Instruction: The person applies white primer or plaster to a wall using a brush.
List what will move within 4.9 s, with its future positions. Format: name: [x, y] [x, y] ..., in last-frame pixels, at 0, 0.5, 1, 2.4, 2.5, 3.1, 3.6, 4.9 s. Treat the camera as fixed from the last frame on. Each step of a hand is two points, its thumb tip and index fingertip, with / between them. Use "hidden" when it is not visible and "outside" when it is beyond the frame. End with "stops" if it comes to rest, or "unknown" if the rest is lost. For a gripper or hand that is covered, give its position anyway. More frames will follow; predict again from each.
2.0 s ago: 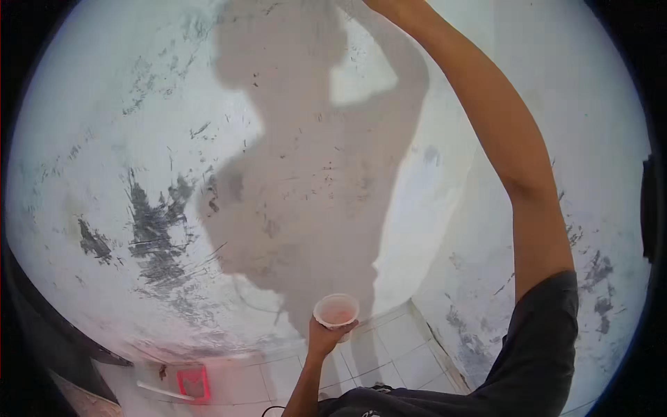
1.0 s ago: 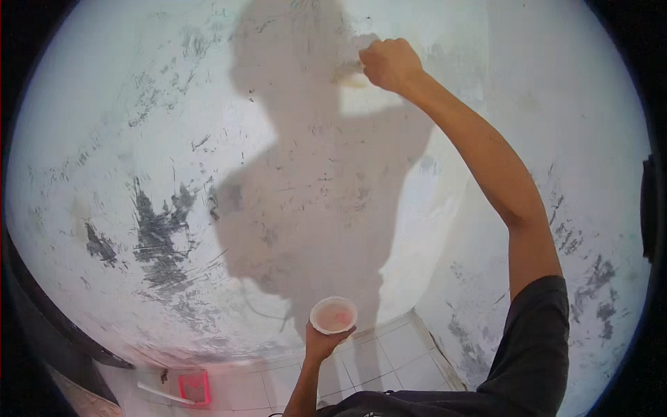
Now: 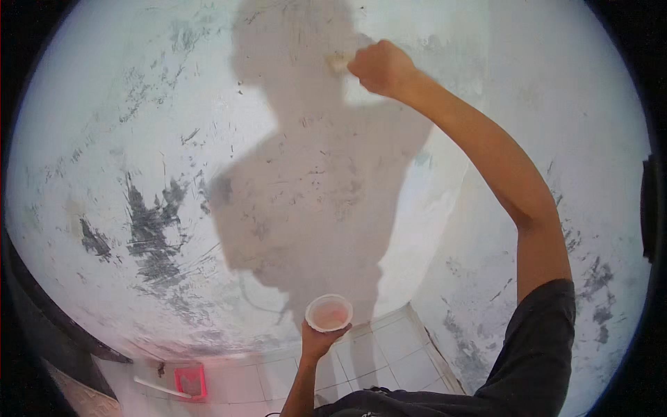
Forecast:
small white plastic cup: [328, 314] [334, 316] [336, 310] [339, 313] [340, 311] [335, 312] [339, 311] [342, 312]
flat paint brush: [342, 64] [349, 71] [343, 7] [344, 44] [342, 32] [346, 1] [368, 109] [363, 15]
right hand: [370, 74]/[373, 75] [373, 61]/[373, 62] outside [365, 40]/[366, 43] [365, 32]/[366, 34] [361, 12]/[361, 15] [389, 104]/[395, 98] [381, 30]/[381, 32]

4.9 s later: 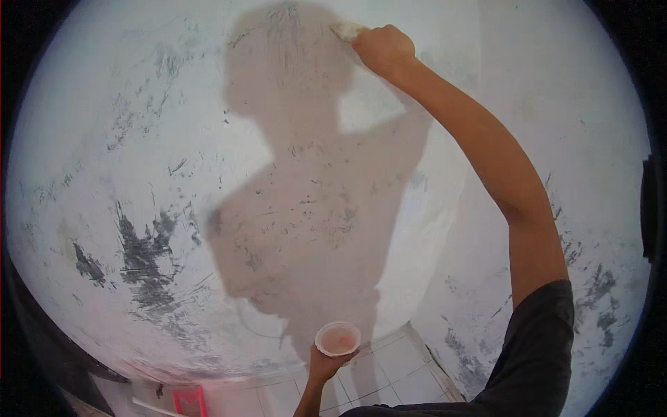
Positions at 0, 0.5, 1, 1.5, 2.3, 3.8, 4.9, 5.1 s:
small white plastic cup: [338, 340] [335, 339] [332, 337] [332, 337] [336, 341] [337, 351] [327, 360] [320, 360]
flat paint brush: [351, 33] [354, 101] outside [345, 53] [348, 58] [365, 68] [344, 139] [349, 98]
right hand: [370, 48]/[371, 51] [381, 89]/[387, 91] [365, 2]/[376, 7] [367, 66]/[369, 69] [370, 54]/[374, 52] [382, 85]/[392, 100] [363, 145]/[370, 153] [377, 109]/[384, 109]

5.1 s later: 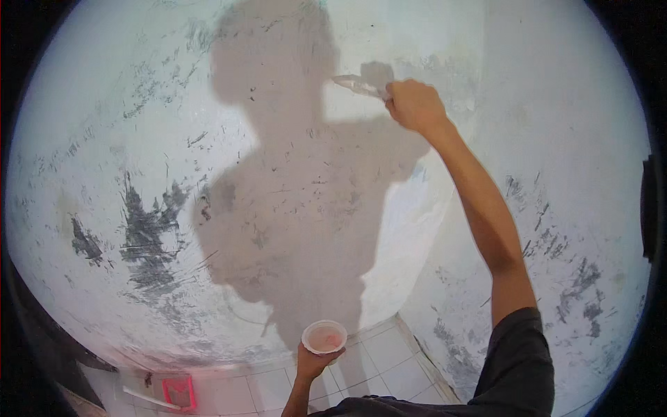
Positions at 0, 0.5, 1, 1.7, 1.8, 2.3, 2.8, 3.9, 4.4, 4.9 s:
small white plastic cup: [324, 338] [325, 333] [321, 331] [318, 332] [317, 331] [316, 332] [311, 336] [307, 330] [312, 334] [307, 325]
flat paint brush: [367, 89] outside [349, 24] [354, 40] [356, 24] outside [331, 87] outside [322, 74] [320, 30]
left hand: [343, 348]/[331, 335] [340, 344]/[328, 331] [338, 342]/[326, 329] [336, 345]/[325, 330] [334, 343]/[322, 328] [333, 345]/[322, 329] [326, 351]/[316, 334] [324, 343]/[313, 328] [327, 346]/[318, 331] [322, 338]/[312, 324]
right hand: [392, 101]/[397, 102] [382, 5]/[383, 6] [373, 37]/[376, 40] [380, 40]/[381, 42] [379, 28]/[382, 29] outside [357, 78]/[360, 79] [341, 1]/[345, 1] [344, 64]/[350, 60] [347, 16]/[347, 12]

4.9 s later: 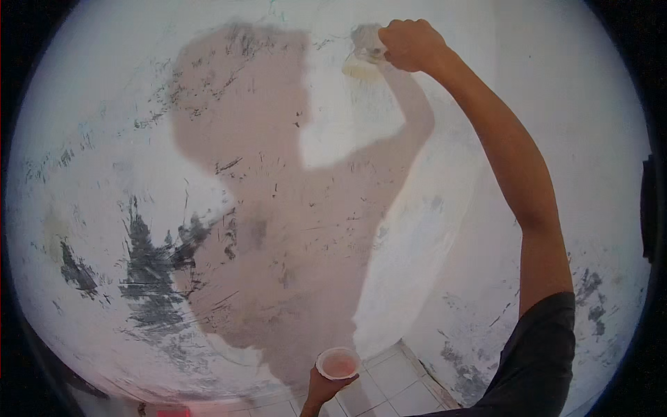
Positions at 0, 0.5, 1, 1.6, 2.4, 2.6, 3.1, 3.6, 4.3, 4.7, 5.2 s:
small white plastic cup: [338, 364] [338, 368] [338, 371] [340, 368] [338, 370] [338, 373] [330, 380] [326, 394] outside outside outside
flat paint brush: [368, 58] [380, 4] [364, 67] [368, 35] [360, 91] [360, 168] [364, 59] [373, 12] [392, 361] [450, 411] outside
right hand: [399, 48]/[397, 44] [399, 2]/[402, 5] [394, 79]/[392, 79] [396, 38]/[396, 35] [381, 109]/[382, 112] [388, 155]/[390, 156] [388, 52]/[389, 49] [395, 30]/[395, 33] [404, 369]/[409, 372] outside outside

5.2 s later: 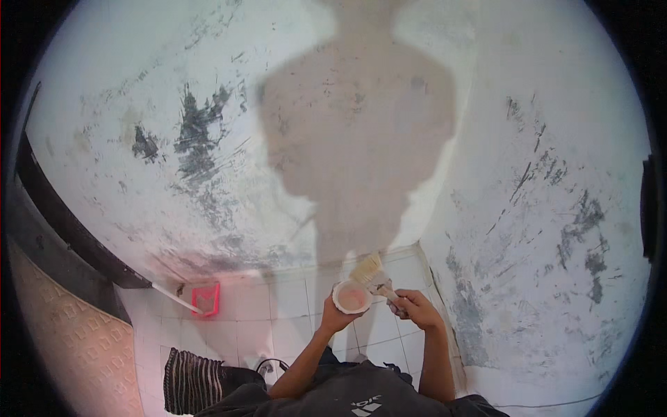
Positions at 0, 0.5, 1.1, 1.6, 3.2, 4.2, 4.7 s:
small white plastic cup: [351, 297] [359, 305] [371, 298] [376, 306] [400, 320] [389, 320] [387, 324]
flat paint brush: [376, 280] [382, 293] [400, 293] [397, 307] [407, 316] [392, 320] [391, 320]
left hand: [367, 310]/[352, 288] [372, 318]/[358, 296] [385, 313]/[372, 286] [389, 320]/[376, 295] [408, 333]/[403, 304] [404, 332]/[395, 306] [404, 338]/[396, 308]
right hand: [396, 300]/[391, 306] [401, 300]/[397, 311] [420, 303]/[425, 302] [418, 314]/[426, 307] [422, 312]/[433, 309] [398, 323]/[407, 322] [402, 326]/[410, 322]

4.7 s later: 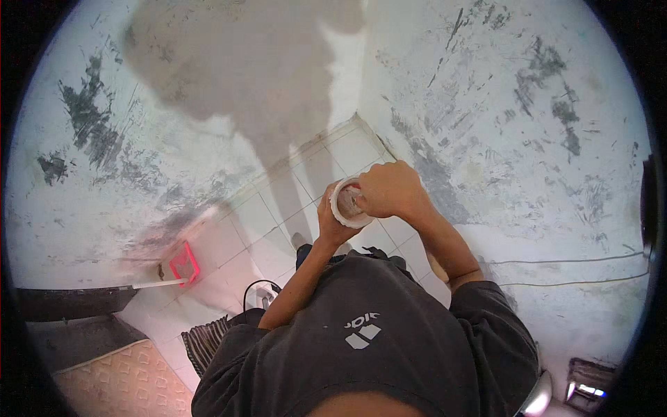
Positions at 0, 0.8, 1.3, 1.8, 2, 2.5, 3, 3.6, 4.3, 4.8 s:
small white plastic cup: [350, 204] [338, 206] [340, 206] [339, 207] [336, 206] [337, 204] [329, 197] [341, 198] [322, 197] [340, 194]
flat paint brush: [352, 198] [348, 199] [345, 200] [339, 202] [337, 203] [343, 195] [345, 190] [345, 194] [346, 190] [346, 187]
left hand: [375, 214]/[352, 182] [366, 213]/[346, 187] [364, 213]/[340, 187] [365, 216]/[350, 188] [361, 214]/[343, 185] [354, 210]/[333, 184] [348, 208]/[327, 180] [356, 201]/[332, 180] [346, 192]/[327, 171] [355, 195]/[337, 171]
right hand: [366, 201]/[374, 194] [353, 213]/[357, 210] [364, 206]/[364, 200] [359, 214]/[360, 208] [357, 210]/[357, 203] [364, 201]/[361, 191] [369, 195]/[375, 188] [358, 195]/[369, 189] [337, 198]/[340, 193] [359, 188]/[367, 181]

